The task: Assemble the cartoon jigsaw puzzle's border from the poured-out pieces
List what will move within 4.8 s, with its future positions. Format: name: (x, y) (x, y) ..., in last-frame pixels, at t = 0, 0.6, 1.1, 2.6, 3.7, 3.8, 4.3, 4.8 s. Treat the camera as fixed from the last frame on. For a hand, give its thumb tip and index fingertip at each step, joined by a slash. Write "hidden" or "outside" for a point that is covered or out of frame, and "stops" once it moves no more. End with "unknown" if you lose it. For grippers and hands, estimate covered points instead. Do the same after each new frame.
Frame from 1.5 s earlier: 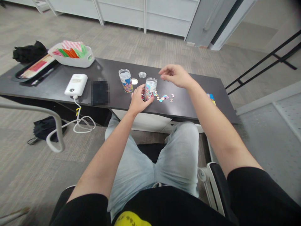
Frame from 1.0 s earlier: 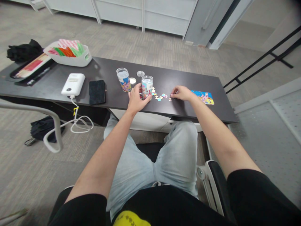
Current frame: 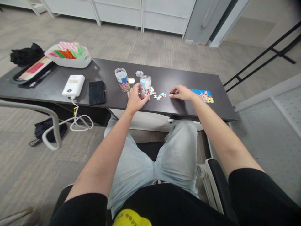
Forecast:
clear puzzle jar with light blue cartoon label: (145, 87) (147, 88) (136, 84) (123, 86) (125, 87) (125, 87) (133, 89) (152, 91)
bunch of small jigsaw pieces: (159, 95) (159, 95) (159, 95) (149, 93) (150, 94) (150, 95) (162, 84) (167, 81)
left hand: (147, 97)/(142, 85) (147, 98)/(143, 85) (142, 92)/(132, 84) (131, 94)/(117, 85) (132, 95)/(119, 85) (132, 95)/(119, 85) (135, 99)/(129, 85) (146, 99)/(149, 85)
right hand: (170, 98)/(171, 96) (163, 87)/(163, 84) (152, 85)/(153, 79) (148, 93)/(148, 92) (148, 93)/(150, 97) (148, 93)/(150, 97) (164, 68)/(166, 82) (176, 67)/(170, 77)

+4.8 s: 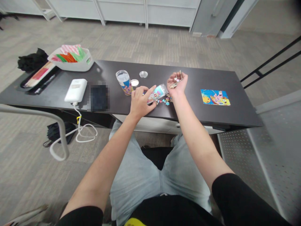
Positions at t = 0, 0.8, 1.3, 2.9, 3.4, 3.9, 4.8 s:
clear puzzle jar with light blue cartoon label: (158, 93) (156, 93) (156, 90) (143, 87) (141, 88) (144, 89) (137, 88)
bunch of small jigsaw pieces: (175, 82) (171, 81) (168, 77) (164, 100) stops
left hand: (152, 102)/(154, 87) (152, 100)/(154, 87) (152, 98)/(152, 85) (150, 95)/(140, 82) (147, 94)/(138, 82) (146, 93)/(144, 88) (141, 92)/(137, 84)
right hand: (185, 65)/(178, 76) (183, 61)/(171, 73) (186, 55)/(170, 69) (179, 52)/(172, 64) (180, 92)/(180, 87) (178, 92)/(178, 90) (161, 89)/(159, 86)

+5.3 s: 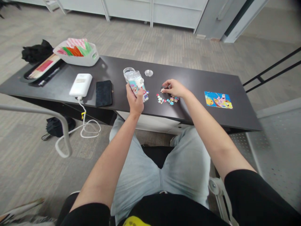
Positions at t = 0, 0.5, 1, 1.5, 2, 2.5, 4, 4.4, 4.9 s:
clear puzzle jar with light blue cartoon label: (136, 83) (138, 85) (147, 85) (134, 83) (145, 86) (152, 88) (148, 86) stops
left hand: (140, 90)/(137, 85) (142, 90)/(137, 86) (153, 92)/(143, 83) (139, 88)/(132, 85) (149, 92)/(141, 83) (151, 96)/(148, 83) (150, 94)/(143, 83) stops
right hand: (161, 93)/(163, 89) (163, 96)/(164, 90) (145, 72)/(152, 68) (147, 95)/(145, 91) (152, 95)/(152, 93) (160, 71)/(164, 75) (163, 103)/(166, 92) (169, 99)/(169, 94) (170, 97)/(172, 95)

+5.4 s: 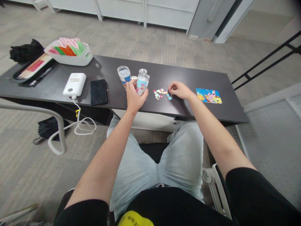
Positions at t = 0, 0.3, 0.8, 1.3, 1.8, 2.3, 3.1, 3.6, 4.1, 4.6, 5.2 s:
small blue jigsaw piece: (170, 98) (170, 98) (170, 98) (170, 98) (170, 98) (170, 98) (170, 99) (170, 94) (171, 94) (172, 94) (166, 86)
right hand: (169, 94)/(169, 90) (165, 94)/(167, 89) (165, 96)/(166, 93) (159, 86)/(163, 84) (157, 73)/(155, 72) (171, 95)/(173, 94) (167, 101)/(170, 96) (168, 93)/(172, 90) (166, 91)/(171, 89) (171, 96)/(172, 93) (162, 89)/(167, 84)

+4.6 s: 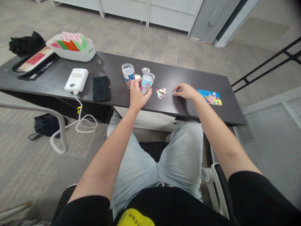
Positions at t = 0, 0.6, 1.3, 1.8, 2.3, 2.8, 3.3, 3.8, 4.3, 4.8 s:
small blue jigsaw piece: (174, 94) (169, 85) hidden hidden hidden hidden hidden hidden hidden hidden
right hand: (172, 96)/(173, 93) (164, 88)/(170, 84) (157, 100)/(157, 86) (158, 96)/(158, 91) (158, 94)/(159, 92) (161, 94)/(158, 93) (155, 118)/(157, 97) (160, 112)/(157, 103) (161, 111)/(155, 107) (164, 112)/(157, 109)

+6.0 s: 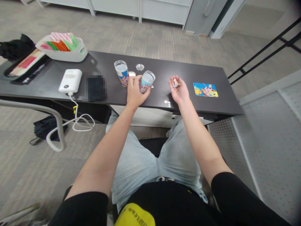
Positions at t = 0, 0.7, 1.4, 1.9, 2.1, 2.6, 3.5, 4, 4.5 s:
clear puzzle jar with light blue cartoon label: (147, 81) (149, 83) (143, 80) (143, 80) (144, 80) (147, 80) (140, 79) (140, 79) (146, 83)
bunch of small jigsaw pieces: (175, 83) (159, 73) hidden hidden hidden hidden hidden hidden hidden
left hand: (148, 90)/(143, 78) (147, 91)/(145, 77) (149, 86)/(141, 80) (150, 86)/(141, 79) (151, 86)/(141, 80) (152, 88)/(143, 79) (148, 83)/(137, 76) (148, 83)/(137, 76) (151, 88)/(143, 76)
right hand: (180, 74)/(171, 78) (173, 56)/(151, 61) (165, 109)/(162, 99) (168, 110)/(163, 109) (168, 110)/(165, 111) (171, 91)/(171, 89) (148, 77)/(150, 76) (153, 113)/(149, 111) (150, 78)/(146, 69)

